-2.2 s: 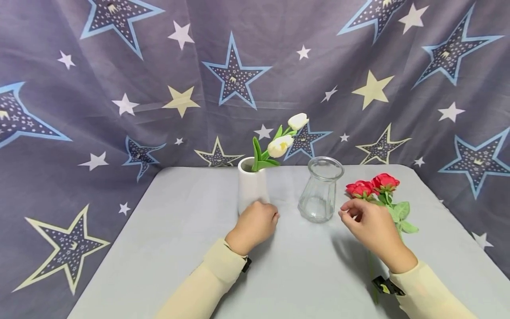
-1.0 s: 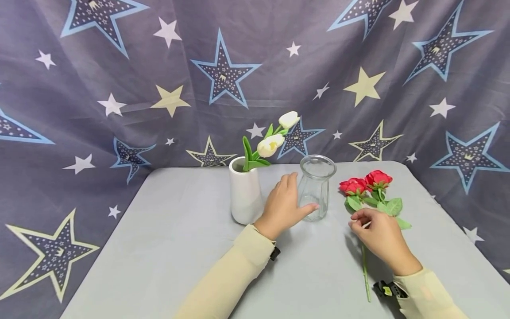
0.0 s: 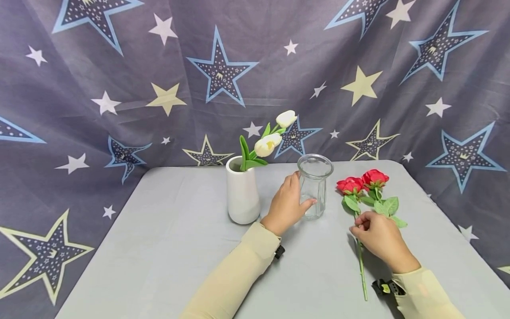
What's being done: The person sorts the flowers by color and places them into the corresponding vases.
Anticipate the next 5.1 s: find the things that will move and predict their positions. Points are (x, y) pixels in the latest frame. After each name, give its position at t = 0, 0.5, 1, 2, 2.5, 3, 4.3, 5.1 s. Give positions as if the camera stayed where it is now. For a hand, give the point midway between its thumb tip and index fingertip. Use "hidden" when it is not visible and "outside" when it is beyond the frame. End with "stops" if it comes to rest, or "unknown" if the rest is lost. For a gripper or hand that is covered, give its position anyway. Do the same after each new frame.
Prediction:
red rose with green stem: (355, 212) (355, 212) (356, 215) (352, 211) (352, 211) (353, 210) (352, 200) (357, 193)
right hand: (347, 227) (348, 228) (350, 229) (349, 228) (348, 226) (349, 224) (348, 214) (351, 205)

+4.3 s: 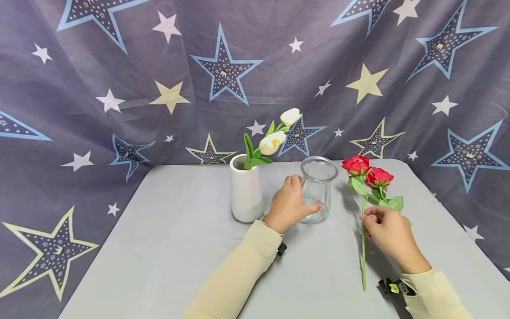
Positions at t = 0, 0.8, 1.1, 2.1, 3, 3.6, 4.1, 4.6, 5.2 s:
red rose with green stem: (363, 201) (367, 192) (367, 188) (370, 177) (375, 165) (382, 152) (380, 145) (393, 140) (408, 138)
right hand: (354, 214) (357, 205) (357, 201) (360, 191) (360, 182) (364, 171) (362, 165) (371, 161) (384, 156)

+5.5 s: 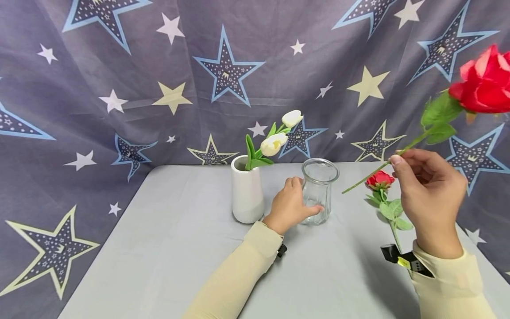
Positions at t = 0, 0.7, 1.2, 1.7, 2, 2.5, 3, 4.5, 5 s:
red rose with green stem: (421, 138) (434, 141) (439, 145) (417, 147) (401, 149) (389, 152) (372, 156) (341, 171) (335, 179)
right hand: (389, 157) (395, 157) (398, 157) (380, 159) (368, 161) (357, 164) (345, 169) (326, 174) (320, 173)

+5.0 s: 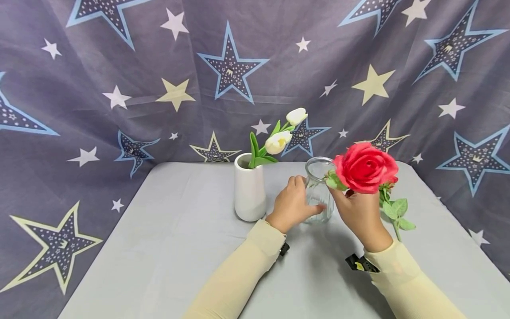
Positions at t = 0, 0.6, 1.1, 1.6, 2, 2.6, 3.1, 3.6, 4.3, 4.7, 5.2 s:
red rose with green stem: (339, 178) (332, 180) (327, 178) (318, 164) (315, 160) (314, 164) (308, 167) stops
right hand: (324, 172) (318, 177) (317, 174) (313, 173) (314, 174) (314, 175) (314, 176) (318, 178) (333, 181) (339, 185) (346, 189)

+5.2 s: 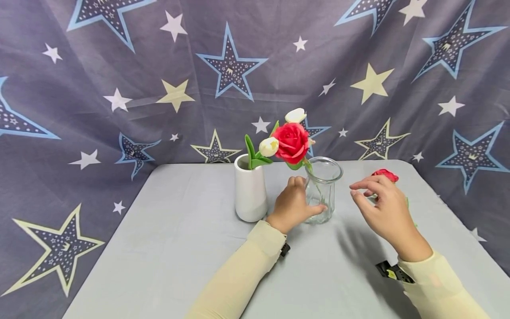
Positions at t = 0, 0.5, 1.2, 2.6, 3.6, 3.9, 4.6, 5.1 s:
red rose with green stem: (387, 178) (387, 178) (387, 178) (387, 178) (387, 178) (387, 178) (395, 214) (398, 215)
right hand: (345, 189) (355, 193) (369, 199) (387, 219) (391, 230) stops

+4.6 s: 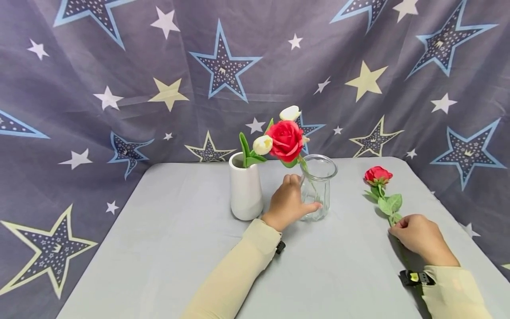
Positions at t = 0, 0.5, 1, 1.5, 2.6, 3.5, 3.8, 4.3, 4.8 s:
red rose with green stem: (390, 207) (391, 207) (390, 204) (390, 199) (391, 185) (399, 165) (402, 159) (406, 153) (409, 152)
right hand: (387, 231) (387, 231) (385, 227) (384, 222) (384, 208) (388, 190) (388, 186) stops

